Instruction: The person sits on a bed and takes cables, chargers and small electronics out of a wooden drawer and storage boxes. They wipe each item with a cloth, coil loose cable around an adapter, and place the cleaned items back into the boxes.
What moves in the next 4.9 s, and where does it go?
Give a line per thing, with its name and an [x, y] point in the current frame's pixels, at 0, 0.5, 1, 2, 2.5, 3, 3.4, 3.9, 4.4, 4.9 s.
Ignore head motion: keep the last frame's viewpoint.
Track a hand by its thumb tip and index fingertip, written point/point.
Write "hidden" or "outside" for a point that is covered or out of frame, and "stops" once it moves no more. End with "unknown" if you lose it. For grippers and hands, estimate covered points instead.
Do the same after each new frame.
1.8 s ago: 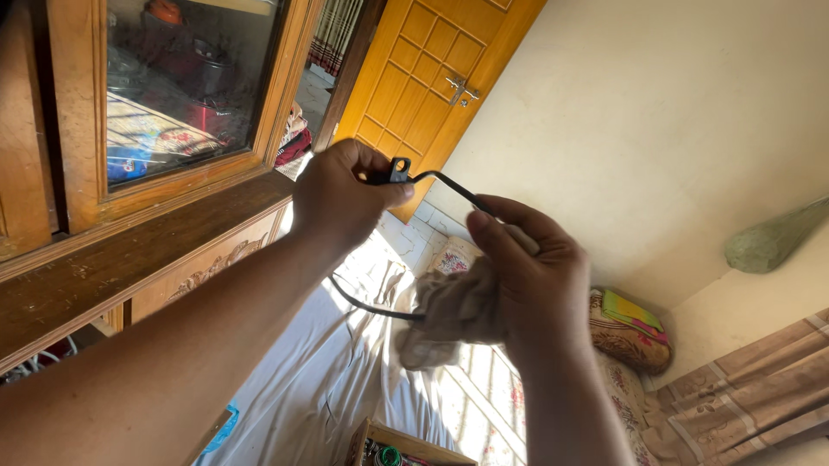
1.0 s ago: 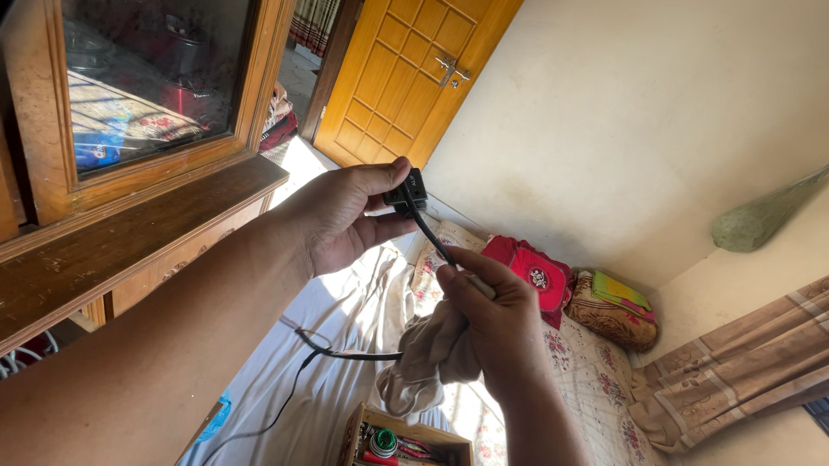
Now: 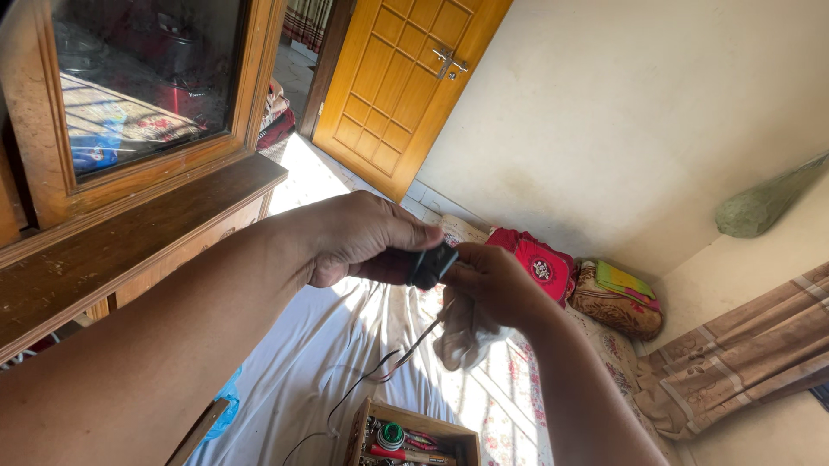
small black device with cable: [431, 264] [414, 226] [388, 201] [415, 259] [419, 230] [427, 236] [424, 230] [418, 212] [422, 216] [409, 200]
beige wiping cloth: [464, 330] [448, 319] [369, 381] [456, 363] [384, 354] [399, 330] [393, 330] [423, 319] [426, 323] [421, 341]
left hand: [438, 233]/[438, 248] [414, 223]/[405, 218] [371, 181]/[370, 186] [425, 245]/[416, 234] [407, 215]/[416, 215] [421, 193]/[451, 217] [431, 193]/[462, 228] [416, 181]/[428, 202] [429, 187]/[436, 209] [409, 172]/[417, 196]
right hand: [442, 271]/[444, 277] [437, 216]/[450, 218] [400, 295]/[378, 304] [440, 256]/[459, 241] [411, 248]/[441, 221] [440, 232]/[450, 204] [430, 232]/[450, 201] [456, 242]/[486, 206] [446, 229]/[458, 212] [445, 229]/[473, 208]

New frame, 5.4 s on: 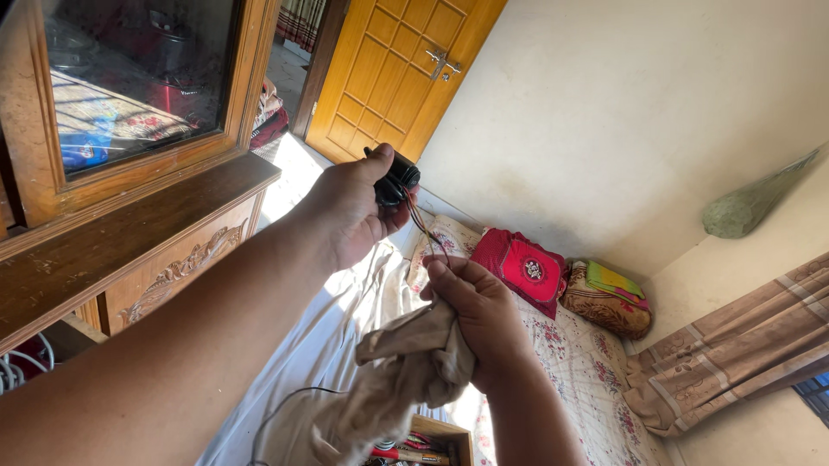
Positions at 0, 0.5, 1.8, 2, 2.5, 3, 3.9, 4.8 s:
small black device with cable: [396, 180] [430, 235] [431, 225] [418, 225] [400, 201] [393, 71] [350, 71] [424, 247]
beige wiping cloth: [404, 369] [480, 325] [408, 313] [395, 321] [477, 267] [415, 381] [427, 405] [468, 296]
left hand: [389, 147]/[409, 171] [444, 204]/[453, 232] [436, 189]/[444, 214] [432, 186]/[441, 219] [414, 168]/[419, 186] [375, 33]/[396, 75] [330, 35]/[350, 69] [444, 222]/[443, 246]
right hand: [440, 265]/[429, 267] [465, 241]/[461, 241] [436, 239]/[447, 220] [416, 254]/[427, 221] [552, 222]/[521, 216] [430, 339]/[430, 321] [407, 355]/[410, 336] [441, 235]/[445, 238]

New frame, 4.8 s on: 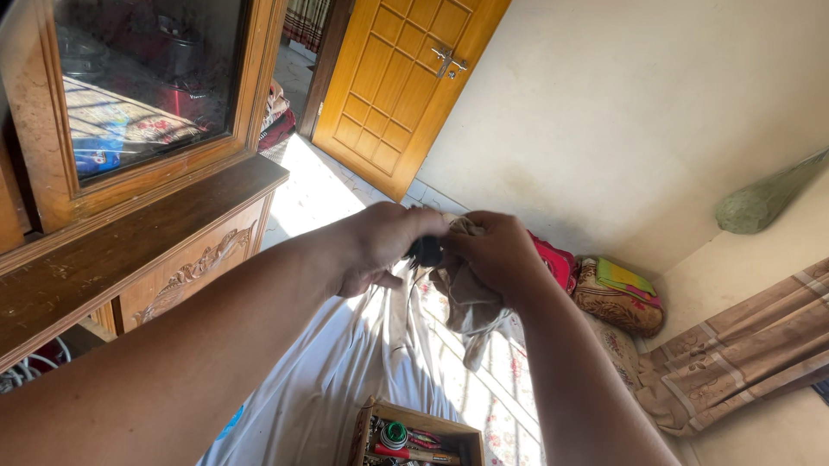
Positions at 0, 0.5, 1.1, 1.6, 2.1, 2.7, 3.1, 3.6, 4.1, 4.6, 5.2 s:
small black device with cable: [426, 250] [400, 223] [383, 225] [399, 237] [413, 227] [432, 228] [444, 238] [458, 214] [454, 231] [447, 205] [441, 261]
beige wiping cloth: [471, 298] [457, 295] [411, 344] [417, 323] [416, 334] [431, 319] [470, 316] [456, 314] [464, 324] [492, 331] [519, 296]
left hand: [446, 225]/[446, 248] [439, 237]/[412, 230] [416, 206]/[414, 221] [411, 204]/[418, 228] [408, 187]/[418, 203] [448, 189]/[453, 218] [443, 205]/[457, 213] [447, 206]/[459, 175] [449, 227]/[462, 194] [428, 188]/[445, 187] [442, 268]/[450, 233]
right hand: [444, 238]/[448, 240] [435, 223]/[442, 225] [419, 264]/[405, 258] [411, 259]/[405, 254] [423, 248]/[417, 249] [439, 250]/[437, 247] [458, 256]/[459, 242] [479, 227]/[457, 235] [480, 236]/[455, 244] [482, 265]/[479, 266] [495, 229]/[505, 241]

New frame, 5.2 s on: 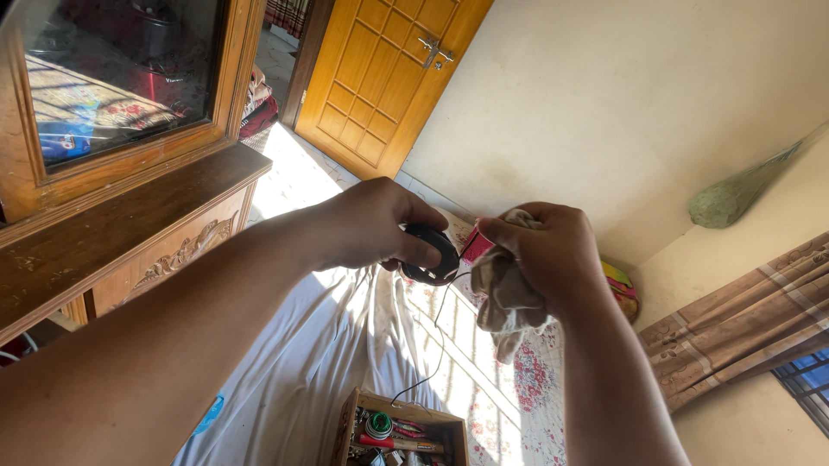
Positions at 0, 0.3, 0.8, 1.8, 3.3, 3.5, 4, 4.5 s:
small black device with cable: [430, 255] [419, 239] [427, 232] [442, 212] [443, 266] [432, 266] [424, 235] [407, 208]
beige wiping cloth: [508, 291] [454, 317] [434, 325] [430, 351] [519, 319] [499, 323] [409, 333] [410, 340]
left hand: [431, 262]/[440, 227] [430, 250]/[427, 234] [434, 239]/[441, 228] [415, 195]/[427, 200] [447, 252]/[451, 236] [437, 266]/[442, 240] [410, 219]/[419, 217] [386, 190]/[392, 200]
right hand: [485, 224]/[494, 236] [431, 236]/[437, 237] [433, 253]/[440, 227] [437, 272]/[438, 271] [483, 241]/[501, 244] [458, 235]/[477, 236] [423, 245]/[431, 227] [419, 265]/[420, 256]

